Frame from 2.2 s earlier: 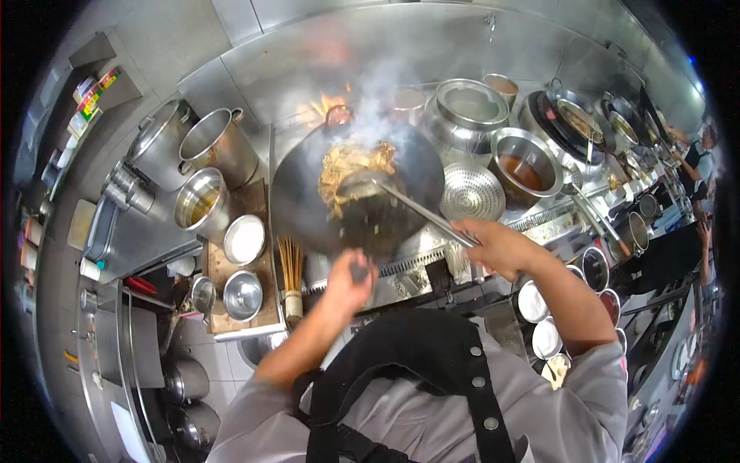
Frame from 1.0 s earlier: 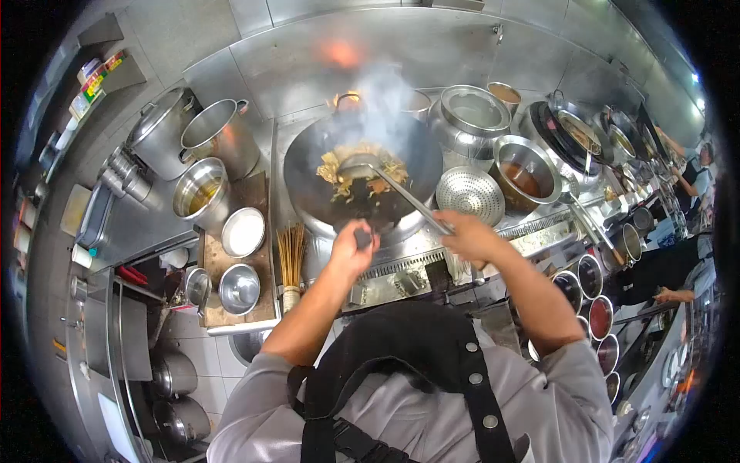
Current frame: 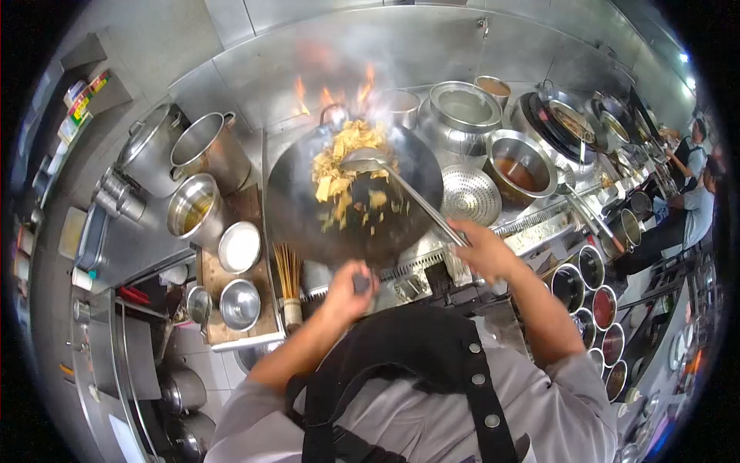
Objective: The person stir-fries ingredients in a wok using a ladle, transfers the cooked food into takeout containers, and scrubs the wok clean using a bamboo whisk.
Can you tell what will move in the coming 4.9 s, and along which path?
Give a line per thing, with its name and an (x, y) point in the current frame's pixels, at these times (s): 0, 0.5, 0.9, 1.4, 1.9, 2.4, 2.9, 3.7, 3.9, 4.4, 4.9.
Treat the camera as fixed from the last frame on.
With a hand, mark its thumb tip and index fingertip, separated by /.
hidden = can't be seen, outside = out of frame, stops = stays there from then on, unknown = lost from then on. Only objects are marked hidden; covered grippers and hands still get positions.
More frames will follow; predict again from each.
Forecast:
black wok: (355, 193) (353, 175) (353, 185) (357, 201) (355, 193) (346, 181) (359, 200) (375, 194) (375, 199) (407, 236) (517, 451)
long metal ladle with wooden grip: (414, 194) (393, 169) (410, 209) (411, 212) (419, 190) (441, 184) (407, 253) (413, 254) (415, 261) (409, 296) outside
dark grey cloth: (360, 282) (362, 231) (358, 251) (354, 296) (353, 277) (335, 279) (343, 290) (355, 300) (359, 303) (335, 309) (420, 434)
left hand: (361, 266)/(358, 267) (362, 217)/(362, 218) (358, 233)/(359, 234) (356, 274)/(354, 280) (354, 257)/(353, 262) (346, 271)/(340, 262) (347, 271)/(344, 274) (364, 280)/(363, 277) (356, 284)/(361, 291) (350, 294)/(353, 297) (443, 435)/(431, 445)
right hand: (458, 252)/(453, 223) (403, 199)/(406, 189) (481, 264)/(461, 233) (467, 268)/(457, 236) (453, 272)/(451, 240) (453, 237)/(456, 212) (461, 284)/(445, 297) (449, 317)/(451, 311) (472, 298)/(455, 300) (409, 354)/(409, 354) outside

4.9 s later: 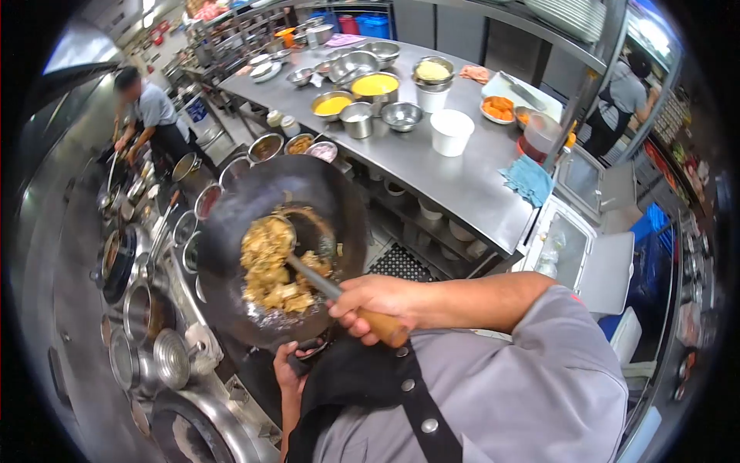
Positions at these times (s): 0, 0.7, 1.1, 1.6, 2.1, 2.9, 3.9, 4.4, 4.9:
black wok: (283, 252) (380, 149) (374, 146) (372, 142) (357, 142) (352, 150) (348, 145) (343, 150) (325, 156)
long metal ladle with wooden grip: (314, 278) (425, 191) (427, 165) (473, 118) (516, 145) (504, 155) (402, 140) (400, 163) (397, 160)
dark grey cloth: (298, 362) (379, 247) (372, 235) (366, 226) (360, 225) (346, 230) stops
white takeout container: (451, 132) (455, 136) (461, 145) stops
left hand: (288, 343)/(313, 341) (379, 229)/(390, 231) (378, 225)/(387, 225) (367, 210)/(371, 214) (359, 207)/(359, 209) (349, 215)/(352, 218) (352, 218)/(353, 221) (350, 218)/(353, 221) (347, 217)/(346, 218)
right hand: (333, 312)/(332, 308) (461, 153)/(466, 153) (465, 174)/(454, 185) (522, 147)/(498, 145) (548, 183)/(534, 181) (523, 214)/(523, 196) (450, 179)/(438, 156) (469, 195)/(449, 173) (468, 193)/(449, 174)

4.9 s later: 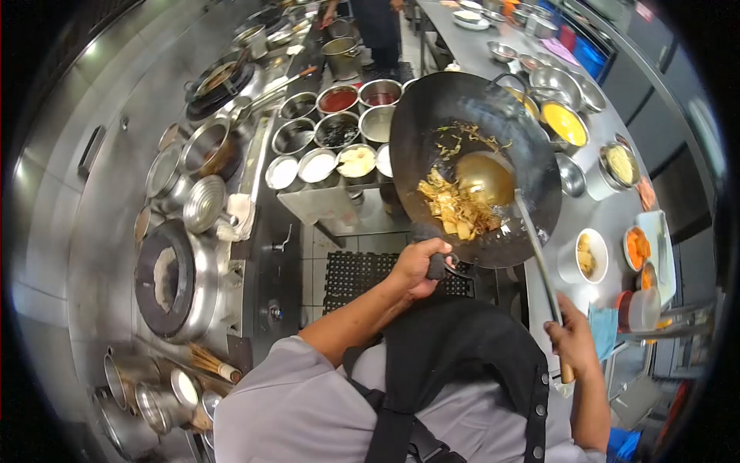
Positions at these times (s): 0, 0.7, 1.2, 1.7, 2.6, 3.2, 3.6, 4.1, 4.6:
black wok: (475, 170) (475, 132) (509, 184) (512, 185) (537, 186) (502, 186) (453, 207) (389, 224) (336, 246)
long metal ladle with wooden grip: (532, 237) (510, 193) (574, 255) (598, 315) (533, 247) (545, 240) (510, 255) (434, 314) (416, 317)
dark grey cloth: (434, 257) (428, 225) (434, 255) (428, 254) (453, 247) (439, 270) (413, 304) (365, 312) (309, 330)
left hand: (446, 245)/(443, 245) (442, 218)/(439, 218) (447, 240)/(445, 243) (446, 239)/(449, 236) (467, 243)/(468, 245) (453, 262)/(452, 263) (424, 293)/(422, 292) (378, 303)/(376, 302) (319, 322)/(317, 320)
right hand: (551, 326)/(556, 291) (557, 285)/(526, 258) (587, 335)/(571, 309) (565, 369)/(588, 354) (539, 346)/(556, 304) (559, 328)/(564, 293) (549, 329)/(545, 294) (484, 380)/(471, 348) (452, 378)/(447, 350)

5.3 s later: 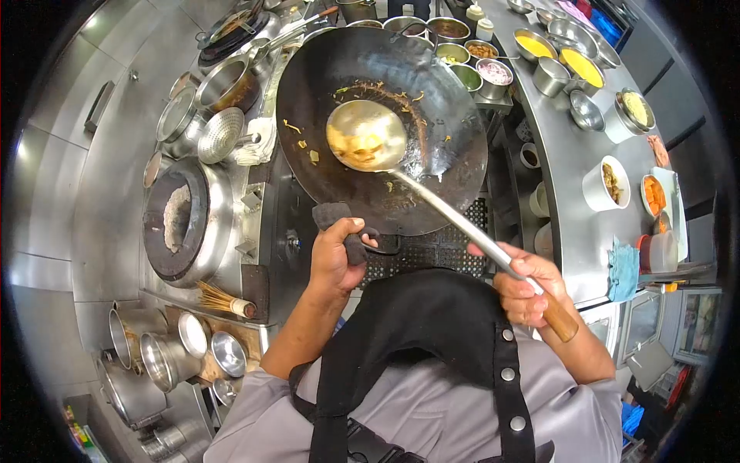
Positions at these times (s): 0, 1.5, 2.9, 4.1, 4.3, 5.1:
black wok: (382, 131) (478, 156) (186, 153) (168, 219) stops
long metal ladle with wooden grip: (439, 206) (638, 158) (632, 217) (162, 152) (154, 168) (155, 240)
dark grey cloth: (343, 230) (414, 251) (182, 203) (226, 255) (239, 272) (230, 351)
left hand: (357, 221)/(354, 222) (462, 242)/(452, 243) (177, 190)/(196, 180) (198, 235)/(202, 235) (208, 252)/(212, 253) (203, 359)/(193, 374)
right hand: (521, 263)/(481, 246) (678, 258)/(646, 221) (614, 274)/(621, 258) (206, 136)/(197, 136) (193, 140)/(181, 146) (193, 212)/(194, 215)

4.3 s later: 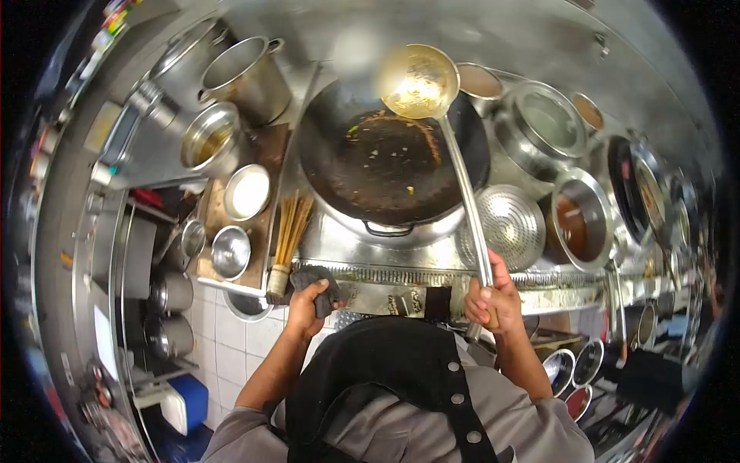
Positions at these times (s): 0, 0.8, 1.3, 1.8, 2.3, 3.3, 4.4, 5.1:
long metal ladle with wooden grip: (459, 174) (316, 222) (295, 245) (291, 236) (305, 230) (281, 255) (254, 253) (444, 255)
dark grey cloth: (316, 287) (237, 249) (237, 249) (237, 249) (237, 249) (237, 249) (237, 249) (231, 248)
long metal spoon: hidden (195, 249) (195, 249) (177, 246) (162, 219) (205, 220) (131, 252) hidden
left hand: (322, 282)/(326, 278) (205, 259)/(185, 247) (193, 270)/(182, 258) (153, 245)/(154, 245) (125, 238)/(126, 228) (198, 225)/(201, 219) (107, 260)/(111, 257) (236, 265)/(231, 252)
right hand: (484, 292)/(486, 248) (341, 353)/(354, 310) (316, 364)/(326, 323) (310, 359)/(322, 322) (324, 355)/(331, 315) (321, 365)/(321, 329) (283, 354)/(296, 318) (431, 348)/(443, 321)

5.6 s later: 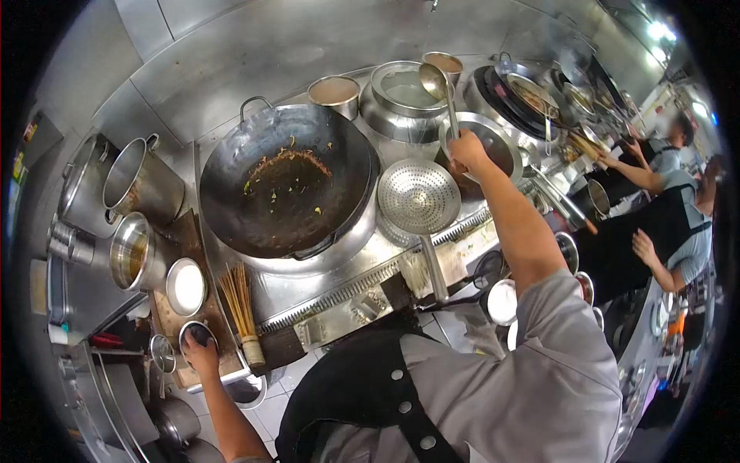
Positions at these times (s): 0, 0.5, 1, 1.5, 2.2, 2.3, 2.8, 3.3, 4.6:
long metal ladle with wooden grip: (449, 106) (442, 113) (363, 225) (368, 228) (360, 223) (352, 229) (357, 223) (447, 235) (416, 264)
bamboo whisk: (242, 313) (241, 311) (226, 235) (276, 195) (273, 195) (283, 192) (295, 174) (319, 197) (307, 175)
left hand: (206, 343)/(185, 330) (263, 355)/(235, 337) (244, 312)/(215, 287) (263, 231)/(257, 207) (258, 227)/(257, 206) (269, 233)/(264, 212) (273, 223)/(262, 202) (301, 226)/(296, 214) (307, 196)/(306, 184)
right hand: (449, 144)/(450, 142) (478, 115)/(460, 122) (415, 251)/(392, 251) (393, 256)/(387, 247) (398, 241)/(407, 249) (386, 250)/(383, 246) (454, 267)/(419, 251) (468, 314)/(472, 290) (432, 312)/(434, 306)

